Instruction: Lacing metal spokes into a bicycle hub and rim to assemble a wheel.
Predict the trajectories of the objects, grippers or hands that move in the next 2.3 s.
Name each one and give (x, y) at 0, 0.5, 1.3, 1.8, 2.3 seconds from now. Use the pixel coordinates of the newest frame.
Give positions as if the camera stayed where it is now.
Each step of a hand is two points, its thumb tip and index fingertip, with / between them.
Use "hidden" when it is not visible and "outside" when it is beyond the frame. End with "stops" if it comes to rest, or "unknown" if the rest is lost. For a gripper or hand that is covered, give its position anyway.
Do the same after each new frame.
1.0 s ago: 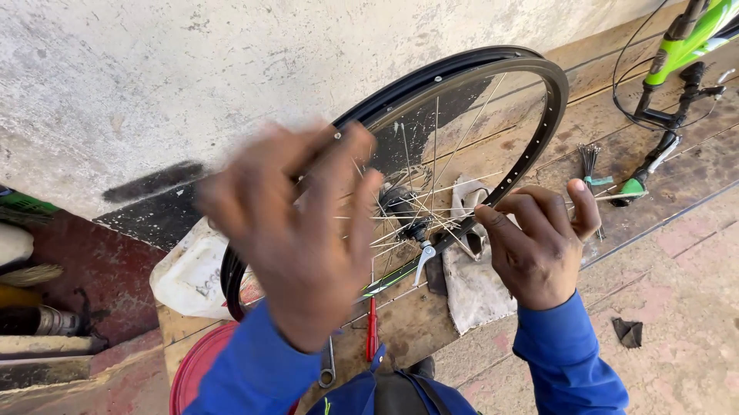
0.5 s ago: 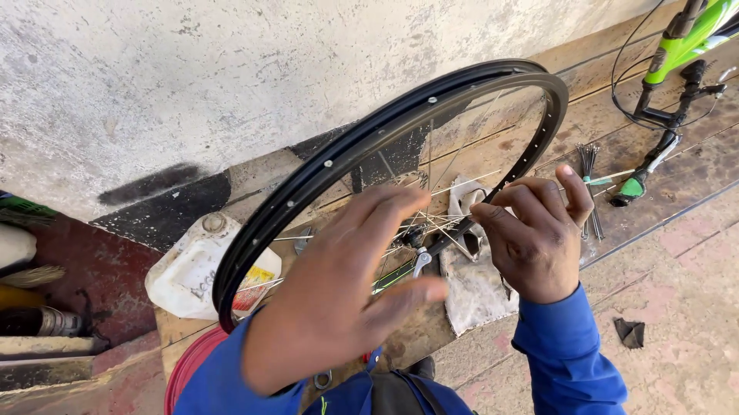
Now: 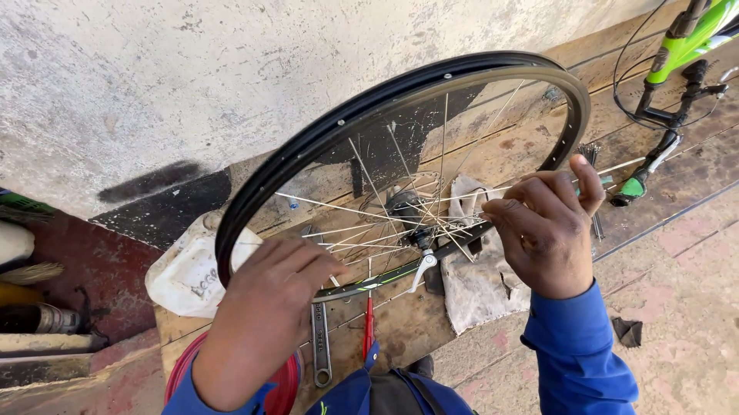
partly laced black bicycle wheel: (402, 194) (416, 199) (433, 222) (479, 217) (482, 220)
left hand: (291, 303)/(340, 271) (285, 243)/(317, 231) (334, 261)/(320, 233) (441, 279)/(417, 257) (456, 261)/(458, 218)
right hand: (487, 199)/(486, 214) (488, 209)/(492, 218) (492, 226)/(489, 231) (502, 220)/(501, 229) (486, 215)/(488, 222)

